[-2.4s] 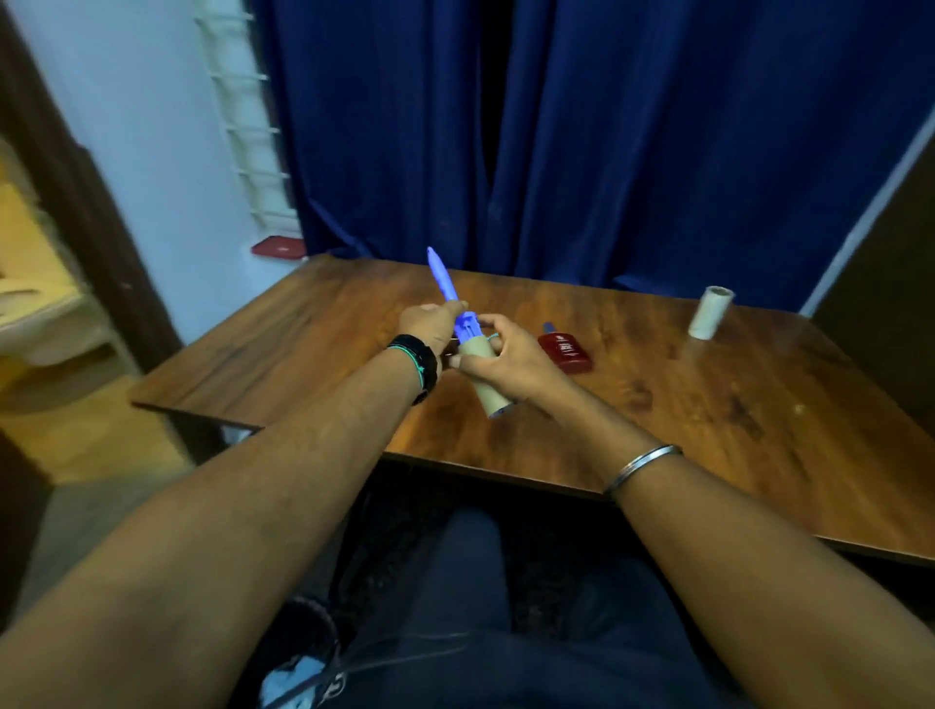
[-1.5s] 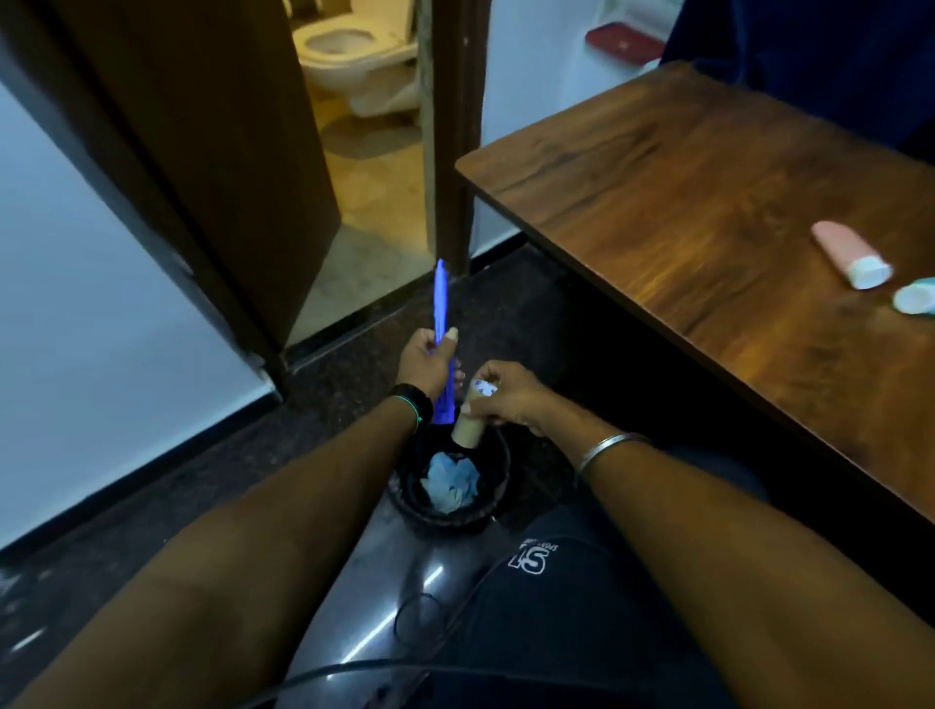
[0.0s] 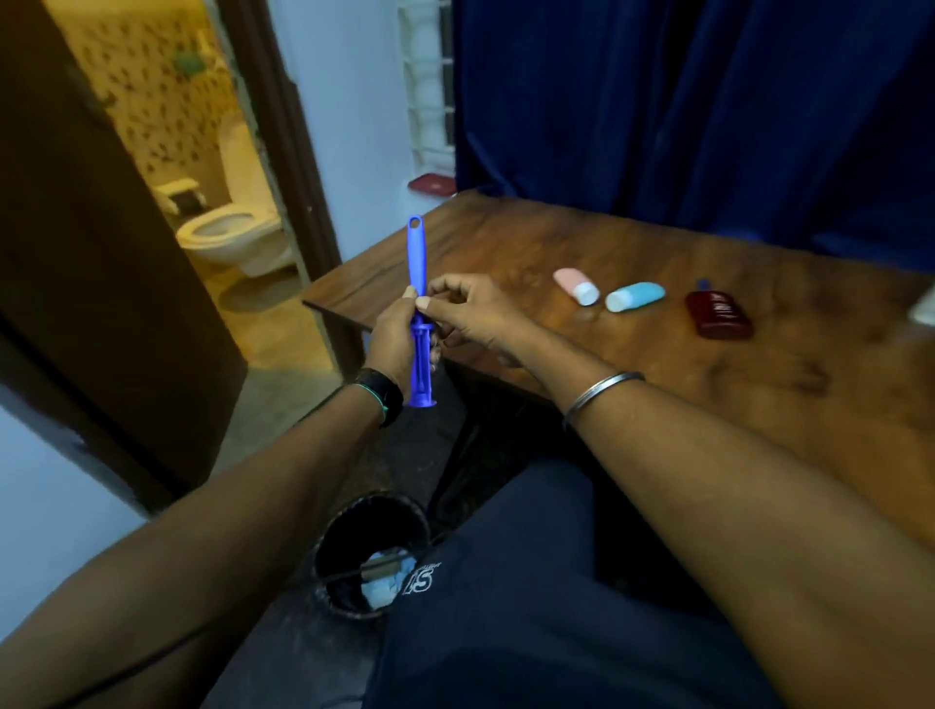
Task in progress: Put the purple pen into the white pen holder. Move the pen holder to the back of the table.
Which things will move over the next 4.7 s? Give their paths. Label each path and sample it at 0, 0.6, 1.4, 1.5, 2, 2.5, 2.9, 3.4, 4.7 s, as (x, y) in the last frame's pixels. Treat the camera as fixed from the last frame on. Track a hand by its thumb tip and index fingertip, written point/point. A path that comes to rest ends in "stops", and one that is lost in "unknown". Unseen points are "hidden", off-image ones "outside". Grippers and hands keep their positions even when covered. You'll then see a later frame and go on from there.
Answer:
purple lint roller handle: (419, 310) (820, 234) (894, 247) (896, 251) (905, 198) (892, 164) (889, 144) (894, 177) (922, 234)
white lint roll: (925, 307) (925, 307) outside outside (898, 300) (870, 298) (862, 280) (861, 259) (818, 290)
left hand: (414, 289)/(437, 317) (837, 240)/(838, 249) (910, 233)/(906, 257) (908, 240)/(909, 257) (911, 183)/(921, 205) (900, 145)/(907, 169) (899, 141)/(907, 158) (920, 178)/(911, 180) (910, 254)/(901, 259)
right hand: (419, 303)/(421, 305) (825, 219)/(825, 229) outside (933, 277)/outside (902, 275)/(912, 264) (871, 278)/(875, 258) (865, 251)/(859, 248) (860, 223)/(878, 219) outside

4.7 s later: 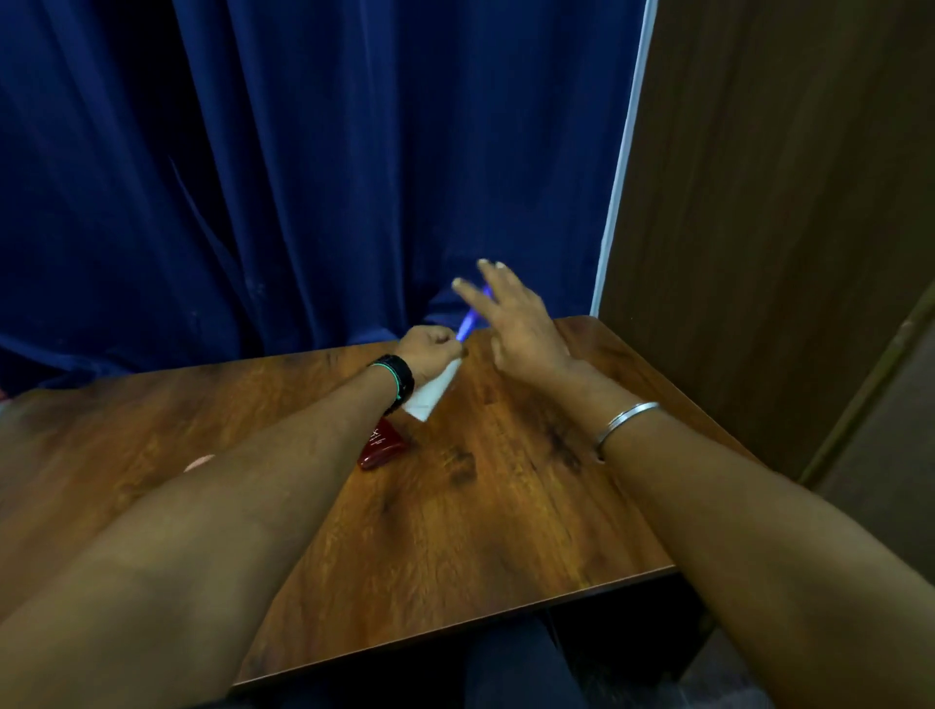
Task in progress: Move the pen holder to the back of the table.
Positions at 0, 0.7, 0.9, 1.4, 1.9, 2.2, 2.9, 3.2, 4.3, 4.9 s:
purple lint roller handle: (463, 335) (517, 410) (536, 402) (558, 379) (560, 401) (602, 384) (572, 402) (606, 387) (483, 331) (480, 305)
white lint roll: (432, 387) (491, 388) (514, 381) (534, 358) (539, 379) (583, 367) (551, 381) (588, 370) (482, 372) (479, 334)
left hand: (465, 351)/(461, 356) (495, 430)/(468, 409) (500, 430)/(473, 411) (499, 429)/(473, 413) (498, 431)/(474, 417) (498, 430)/(474, 415) (497, 434)/(472, 413) (496, 434)/(473, 409) (502, 386)/(479, 366) (478, 361)/(469, 345)
right hand: (490, 327)/(466, 286) (519, 418)/(521, 405) (540, 414)/(539, 401) (562, 388)/(559, 380) (554, 413)/(568, 398) (599, 398)/(609, 383) (566, 415)/(579, 399) (605, 397)/(611, 386) (474, 370)/(484, 355) (475, 337)/(486, 321)

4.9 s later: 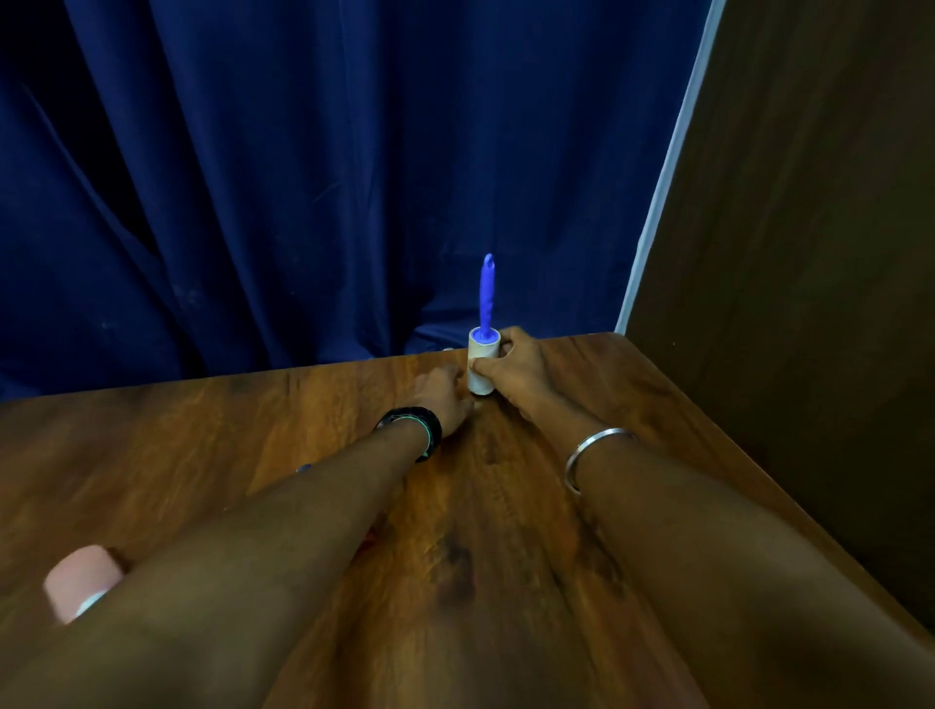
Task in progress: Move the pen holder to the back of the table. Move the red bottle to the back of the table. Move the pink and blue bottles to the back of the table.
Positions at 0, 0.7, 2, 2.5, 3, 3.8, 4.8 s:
red perfume bottle: hidden hidden (343, 482) (394, 368) (404, 363) stops
pink squeeze bottle: (83, 585) (83, 585) (83, 585) (83, 585) (83, 585) (83, 585) (116, 557)
blue squeeze bottle: (202, 564) (202, 564) (202, 564) (202, 564) (202, 564) (202, 564) (180, 565)
left hand: (479, 401)/(468, 377) (473, 407)/(452, 376) (343, 490)/(312, 486) (389, 381)/(378, 367) (399, 373)/(387, 359) (284, 447)/(273, 448) (138, 578)/(113, 585)
right hand: (476, 368)/(492, 346) (480, 378)/(506, 354) (359, 483)/(366, 478) (408, 384)/(413, 361) (415, 375)/(424, 356) (304, 457)/(305, 443) (147, 591)/(216, 513)

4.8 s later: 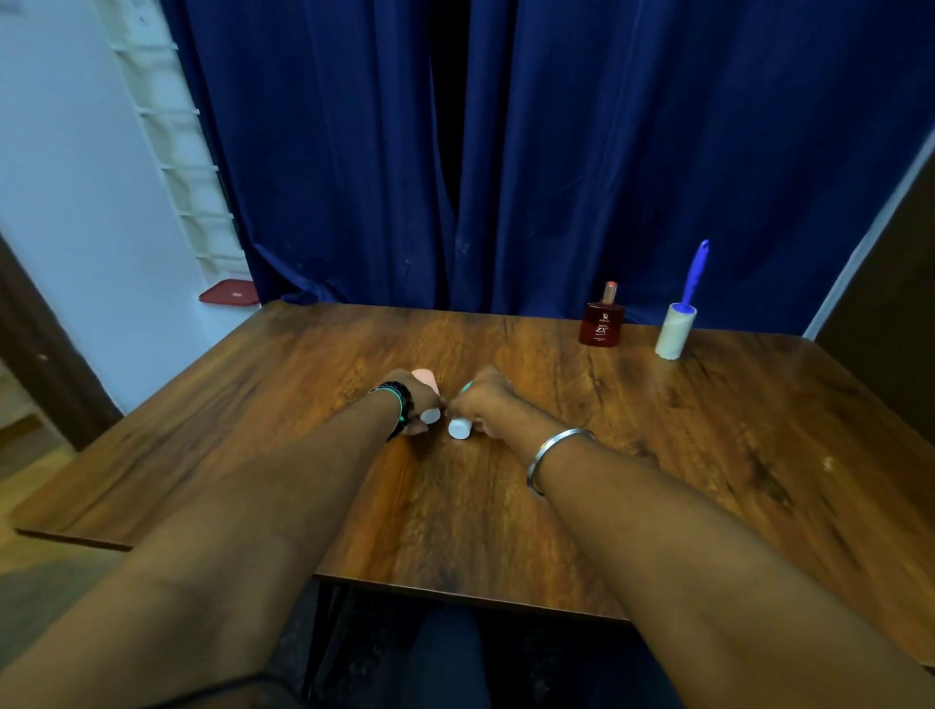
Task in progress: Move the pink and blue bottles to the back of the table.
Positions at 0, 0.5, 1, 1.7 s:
pink squeeze bottle: (425, 393) (501, 328) (529, 311) (530, 310)
blue squeeze bottle: (463, 406) (546, 326) (555, 314) (555, 313)
left hand: (442, 406)/(426, 407) (515, 349)/(488, 329) (538, 330)/(518, 314) (534, 344)/(505, 321)
right hand: (448, 414)/(479, 385) (537, 338)/(557, 315) (551, 329)/(567, 303) (549, 339)/(580, 311)

